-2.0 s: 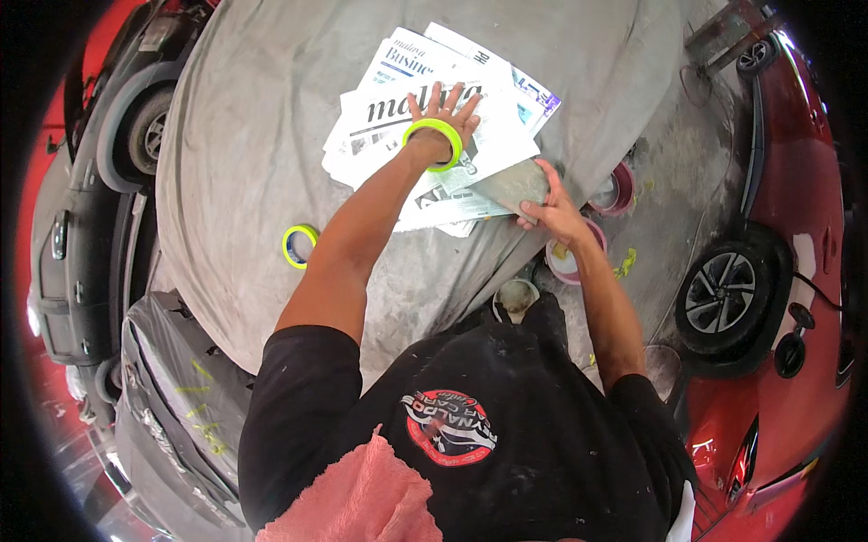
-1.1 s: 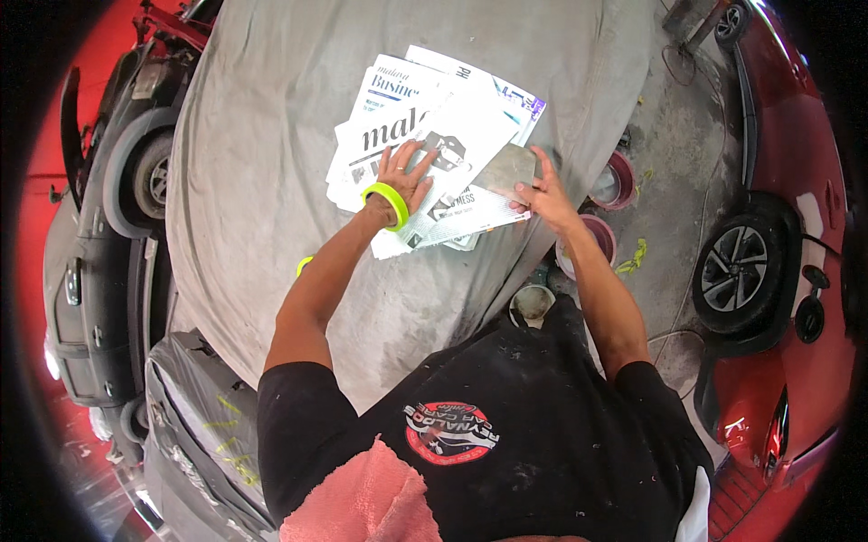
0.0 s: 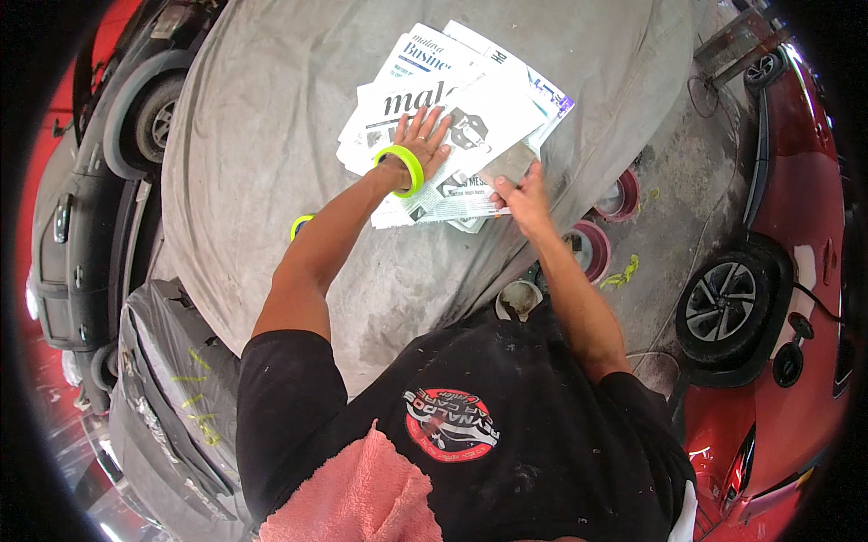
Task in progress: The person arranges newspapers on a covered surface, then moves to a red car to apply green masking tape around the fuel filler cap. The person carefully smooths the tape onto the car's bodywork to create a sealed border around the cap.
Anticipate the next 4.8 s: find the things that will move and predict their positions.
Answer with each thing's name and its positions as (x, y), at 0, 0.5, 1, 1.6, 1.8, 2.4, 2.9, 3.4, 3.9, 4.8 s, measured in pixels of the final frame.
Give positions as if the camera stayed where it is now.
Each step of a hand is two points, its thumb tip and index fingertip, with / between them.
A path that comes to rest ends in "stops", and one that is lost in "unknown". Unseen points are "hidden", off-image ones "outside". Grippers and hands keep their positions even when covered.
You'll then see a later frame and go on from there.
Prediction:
flat metal scraper blade: (509, 165) (505, 167) (501, 166) (496, 181) (493, 183) (474, 199) (453, 209) (446, 265) stops
newspaper strip with dark figure picture: (471, 131) (471, 131) (469, 130) (469, 137) (469, 138) (470, 139) (470, 140) (470, 141) (457, 141) (311, 210)
Malaya newspaper sheet: (393, 115) (393, 115) (393, 115) (393, 115) (393, 115) (393, 115) (393, 115) (393, 115) (393, 115) (448, 145)
right hand: (498, 176)/(515, 157) (495, 175)/(502, 169) (491, 174)/(499, 171) (484, 185)/(494, 185) (481, 185)/(493, 184) (464, 203)/(473, 200) (447, 210)/(455, 207) (463, 276)/(473, 266) (498, 272)/(512, 258) (536, 178)/(559, 166)

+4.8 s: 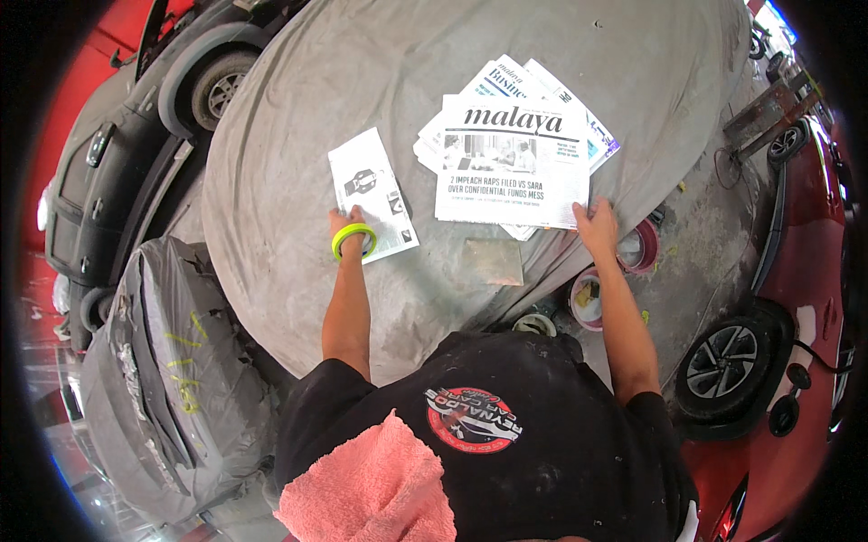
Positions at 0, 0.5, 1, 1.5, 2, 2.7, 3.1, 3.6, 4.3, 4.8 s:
flat metal scraper blade: (494, 262) (494, 262) (494, 262) (494, 262) (494, 262) (494, 262) (494, 262) (527, 264) (602, 159) (590, 181)
Malaya newspaper sheet: (513, 160) (509, 162) (506, 150) (514, 141) (510, 146) (515, 145) (517, 150) (505, 149) (502, 149) (490, 143)
left hand: (354, 208)/(335, 211) (440, 204)/(424, 193) (434, 186)/(426, 190) (455, 182)/(452, 180) (455, 189)/(432, 180) (460, 196)/(448, 181) (455, 168)/(439, 163) (424, 169)/(423, 159) (416, 154)/(424, 152) (424, 157)/(398, 146)
right hand: (578, 206)/(598, 199) (569, 213)/(574, 214) (575, 180)/(575, 189) (581, 187)/(590, 185) (571, 176)/(574, 187) (574, 183)/(566, 199) (556, 224)/(574, 230) (546, 268)/(545, 259) (609, 169)/(607, 166) (592, 190)/(600, 179)

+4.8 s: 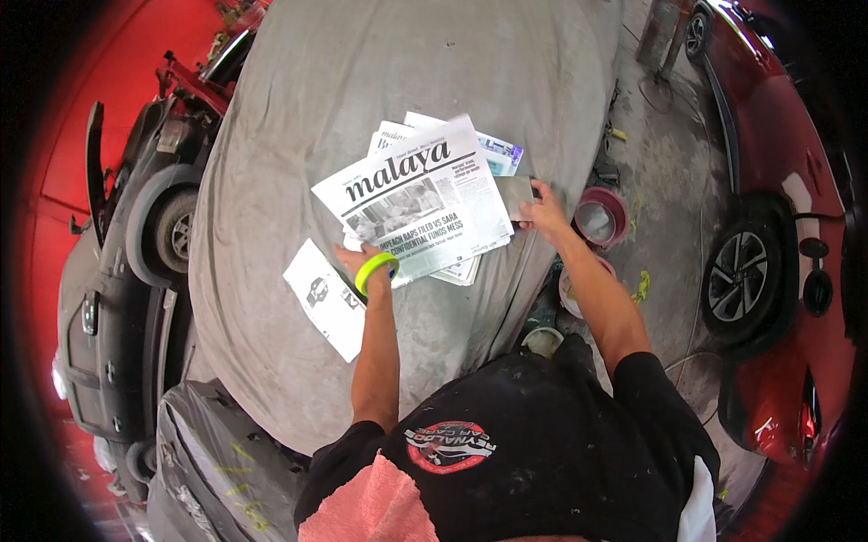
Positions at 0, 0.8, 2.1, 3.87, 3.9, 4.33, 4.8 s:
flat metal scraper blade: (513, 196) (512, 220) (504, 264) (441, 327) stops
Malaya newspaper sheet: (414, 203) (428, 225) (431, 228) (429, 234) (431, 232) (429, 224) (432, 220)
left hand: (361, 244)/(335, 244) (482, 198)/(456, 166) (482, 189)/(455, 162) (440, 179)/(430, 160) (428, 172)/(418, 157) (385, 296)/(371, 294) (381, 284)/(371, 270)
right hand: (522, 202)/(528, 185) (514, 236)/(515, 203) (498, 276)/(516, 235) (466, 322)/(466, 286) (467, 318)/(470, 285) (509, 225)/(526, 212) (518, 231)/(519, 219)

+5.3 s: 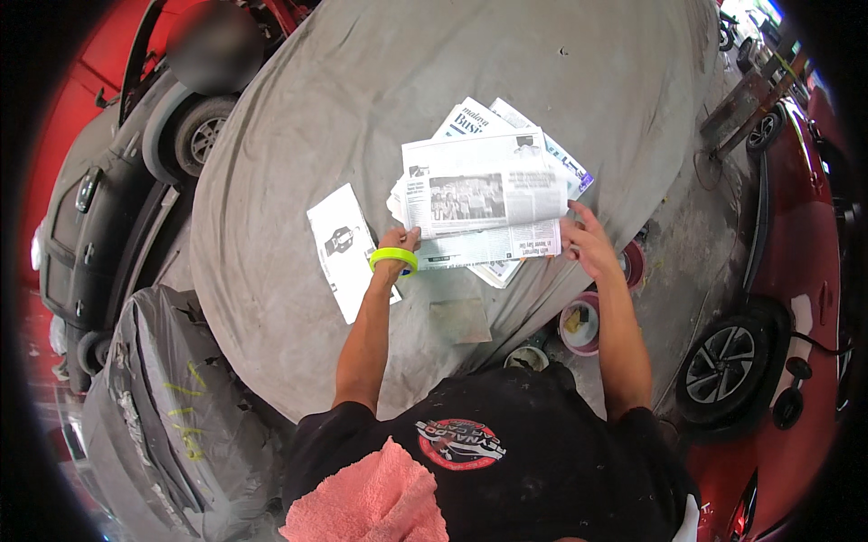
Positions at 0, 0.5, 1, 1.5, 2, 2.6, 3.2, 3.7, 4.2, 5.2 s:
flat metal scraper blade: (460, 321) (460, 321) (460, 321) (460, 321) (460, 321) (460, 321) (460, 321) (460, 321) (456, 318) (593, 242)
newspaper strip with group photo: (484, 202) (477, 201) (472, 192) (473, 191) (474, 192) (474, 193) (473, 186) (471, 186) (471, 181) (465, 195)
left hand: (416, 230)/(415, 238) (414, 233)/(407, 240) (411, 222)/(402, 224) (413, 224)/(401, 223) (502, 213)/(481, 178) (485, 207)/(478, 181) (488, 201)/(474, 175) (440, 243)/(413, 225) (424, 224)/(396, 217) (402, 232)/(403, 220)
right hand: (562, 219)/(561, 210) (534, 206)/(547, 213) (532, 196)/(550, 210) (533, 187)/(555, 208) (531, 185)/(552, 206) (489, 246)/(496, 214) (489, 244)/(493, 213) (493, 241)/(492, 214) (471, 324)/(486, 306) (611, 249)/(616, 241)

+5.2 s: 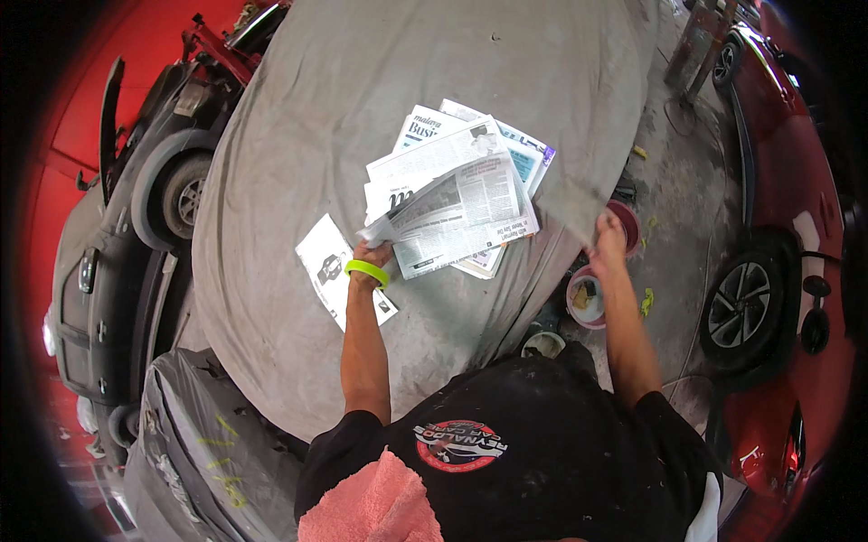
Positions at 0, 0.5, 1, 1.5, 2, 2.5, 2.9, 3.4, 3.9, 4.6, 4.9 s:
flat metal scraper blade: (575, 213) (536, 184) (530, 196) (524, 192) (530, 210) (519, 218) (512, 204) (541, 196) (535, 201) (520, 217) (512, 216)
Malaya newspaper sheet: (450, 203) (447, 200) (455, 192) (452, 188) (445, 190) (439, 192) (434, 194) (460, 195) stops
newspaper strip with group photo: (441, 196) (434, 195) (440, 194) (439, 192) (434, 193) (430, 193) (426, 194) (472, 190) stops
left hand: (389, 245)/(387, 234) (383, 225)/(374, 223) (490, 205)/(474, 173) (479, 171)/(445, 156) unknown
right hand: (595, 215)/(598, 207) (550, 192)/(558, 164) (541, 203)/(547, 176) (526, 204)/(533, 176) (540, 224)/(548, 200) (518, 229)/(532, 203) (499, 208)/(523, 191) (536, 204)/(541, 175) (534, 207)/(545, 175) (525, 227)/(538, 196) (512, 226)/(529, 195)

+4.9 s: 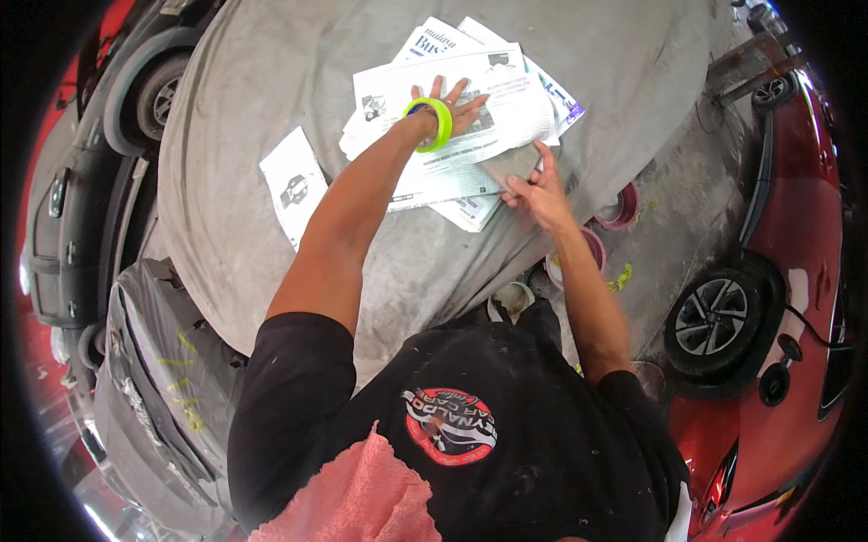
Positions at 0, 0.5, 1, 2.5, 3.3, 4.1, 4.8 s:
flat metal scraper blade: (511, 167) (495, 176) (467, 185) (563, 255) (546, 243) (466, 278) (447, 261)
newspaper strip with group photo: (468, 119) (468, 120) (468, 120) (457, 124) (311, 186) (300, 201) (300, 201)
right hand: (509, 179)/(535, 146) (506, 194)/(524, 153) (479, 197)/(494, 157) (576, 287)/(599, 250) (563, 279)/(584, 238) (487, 302)/(494, 253) (463, 281)/(467, 231)

